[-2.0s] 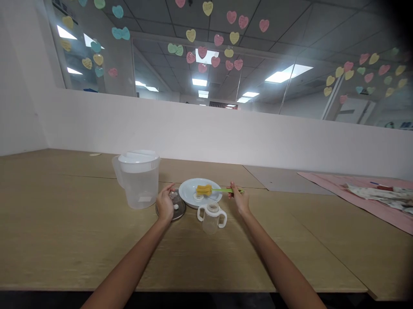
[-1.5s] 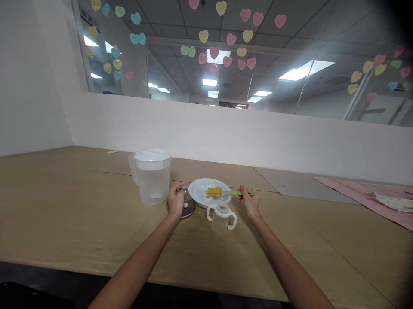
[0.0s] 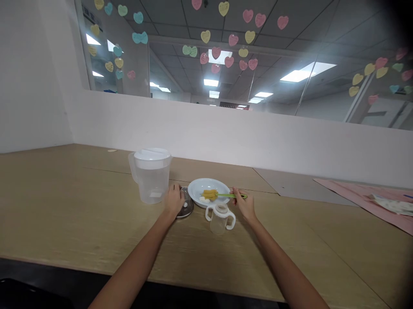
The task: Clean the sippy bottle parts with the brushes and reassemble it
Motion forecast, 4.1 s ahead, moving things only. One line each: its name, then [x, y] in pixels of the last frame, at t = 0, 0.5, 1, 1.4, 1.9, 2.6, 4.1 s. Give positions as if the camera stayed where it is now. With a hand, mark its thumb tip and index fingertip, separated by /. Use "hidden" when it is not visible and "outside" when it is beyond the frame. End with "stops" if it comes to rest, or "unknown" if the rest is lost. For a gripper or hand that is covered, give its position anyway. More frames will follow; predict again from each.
yellow sponge brush with green handle: [220, 195] [221, 197] [222, 196] [227, 188] [224, 190] [225, 188] [228, 191]
white screw collar with nipple: [205, 198] [207, 199] [208, 200] [204, 196] [200, 192] [192, 188] [175, 207]
left hand: [182, 191]/[182, 188] [206, 204]/[207, 202] [206, 203]/[209, 197] [204, 200]/[203, 196] [203, 198]/[201, 196] [194, 190]/[194, 184] [211, 210]/[210, 199]
right hand: [234, 189]/[230, 194] [241, 185]/[236, 194] [243, 189]/[241, 194] [247, 187]/[244, 191] [247, 183]/[241, 190] [249, 183]/[241, 188] [249, 184]/[244, 190]

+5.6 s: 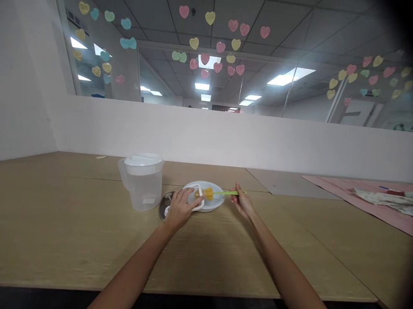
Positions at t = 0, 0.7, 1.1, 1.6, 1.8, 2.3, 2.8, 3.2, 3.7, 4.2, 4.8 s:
yellow sponge brush with green handle: [218, 193] [238, 187] [230, 195] [224, 194] [227, 202] stops
clear sippy bottle with white handles: [192, 198] [185, 195] [186, 195] [206, 219] [202, 219] stops
clear straw with weighted ball: [172, 202] [172, 202] [172, 202] [172, 202] [172, 202] [172, 202] [178, 207] [179, 191] [187, 193] [194, 199] [194, 199]
left hand: [195, 203]/[203, 198] [188, 196]/[195, 188] [187, 193]/[169, 181] [206, 225]/[208, 204] [202, 222]/[204, 202] [174, 198]/[172, 198] [177, 196]/[173, 202] [178, 191]/[177, 188] [192, 194]/[194, 191] [195, 199]/[199, 199] [195, 198]/[199, 197]
right hand: [236, 184]/[231, 190] [255, 189]/[251, 191] [230, 194]/[230, 193] [230, 204]/[227, 203] [229, 205]/[227, 205] [222, 197]/[222, 199] [221, 197]/[220, 196] [225, 193]/[225, 191] [233, 188]/[234, 185] stops

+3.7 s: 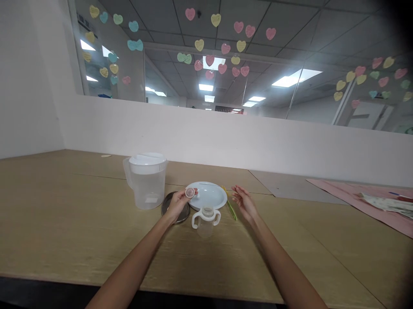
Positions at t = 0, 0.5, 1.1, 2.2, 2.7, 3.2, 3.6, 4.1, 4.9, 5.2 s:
clear straw with weighted ball: [191, 193] [197, 199] [198, 199] [205, 197] [207, 194] [209, 195] [197, 196] [198, 194] [203, 194] [211, 207]
thin wire straw brush: [217, 193] [217, 193] [217, 193] [219, 192] [220, 191] [233, 187] [221, 197] stops
left hand: [195, 194]/[197, 192] [197, 199]/[201, 199] [198, 199]/[201, 198] [209, 197]/[212, 196] [210, 194]/[213, 192] [211, 194]/[213, 193] [200, 196]/[203, 194] [202, 195]/[202, 194] [202, 191]/[203, 190] [212, 201]/[214, 203]
right hand: [236, 189]/[237, 187] [237, 188]/[238, 186] [239, 189]/[239, 186] [227, 190]/[227, 188] [229, 188]/[228, 187] [253, 182]/[255, 180] [239, 190]/[240, 189] [230, 196]/[228, 195] stops

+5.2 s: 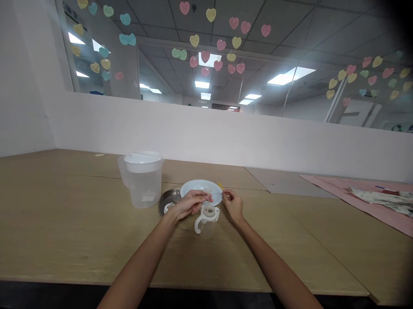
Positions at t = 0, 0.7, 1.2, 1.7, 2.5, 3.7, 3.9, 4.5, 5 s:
white screw collar with nipple: [168, 208] [168, 208] [179, 194] [175, 190] [207, 206] [214, 200] [214, 200] [208, 205] [206, 206]
clear straw with weighted ball: [207, 203] [210, 216] [206, 218] [206, 218] [207, 224] stops
thin wire straw brush: [215, 193] [214, 193] [208, 195] [208, 196] [203, 194] [203, 194] [203, 194] hidden hidden
left hand: [209, 198]/[210, 200] [212, 224]/[215, 199] [185, 199]/[189, 191] [174, 192]/[177, 188] [201, 222]/[209, 215] [207, 215]/[215, 210] [207, 213]/[214, 210] [206, 216]/[202, 199] [208, 219]/[201, 193]
right hand: [224, 193]/[222, 192] [223, 195]/[221, 193] [224, 194]/[222, 194] [228, 191]/[225, 188] [216, 211]/[210, 207] [214, 203]/[217, 195] [216, 202]/[217, 194] [208, 209]/[207, 199] [212, 201]/[202, 198]

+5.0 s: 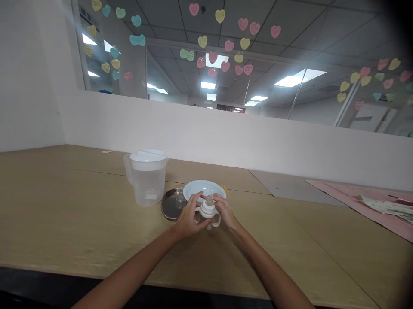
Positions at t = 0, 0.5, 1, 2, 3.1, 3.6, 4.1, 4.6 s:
right hand: [215, 203]/[205, 199] [216, 212]/[211, 211] [212, 208]/[213, 206] [215, 206]/[214, 203] [206, 209]/[208, 195] [215, 210]/[209, 201] [208, 208]/[209, 201] [205, 209]/[209, 202]

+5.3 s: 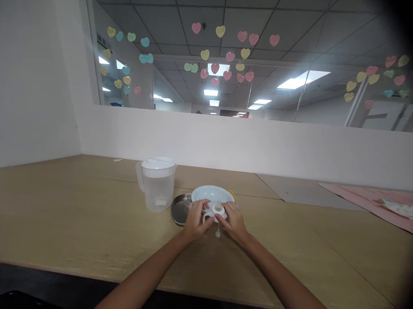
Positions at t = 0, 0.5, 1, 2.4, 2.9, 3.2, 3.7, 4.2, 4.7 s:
clear plastic bottle cap: [188, 201] [188, 200] [216, 206] [217, 206] [224, 201] [228, 198] hidden hidden hidden
left hand: [213, 216]/[211, 202] [190, 208]/[188, 200] [216, 209]/[215, 195] [220, 227]/[216, 202] [221, 227]/[216, 199] [221, 227]/[216, 201] [221, 227]/[218, 204] [221, 228]/[216, 201] [219, 227]/[212, 198]
right hand: [217, 214]/[218, 208] [217, 214]/[215, 205] [214, 216]/[223, 195] [215, 216]/[218, 196] [222, 207]/[226, 191] [228, 203]/[227, 190] [227, 208]/[216, 199] [224, 207]/[220, 212] [214, 215]/[216, 207]

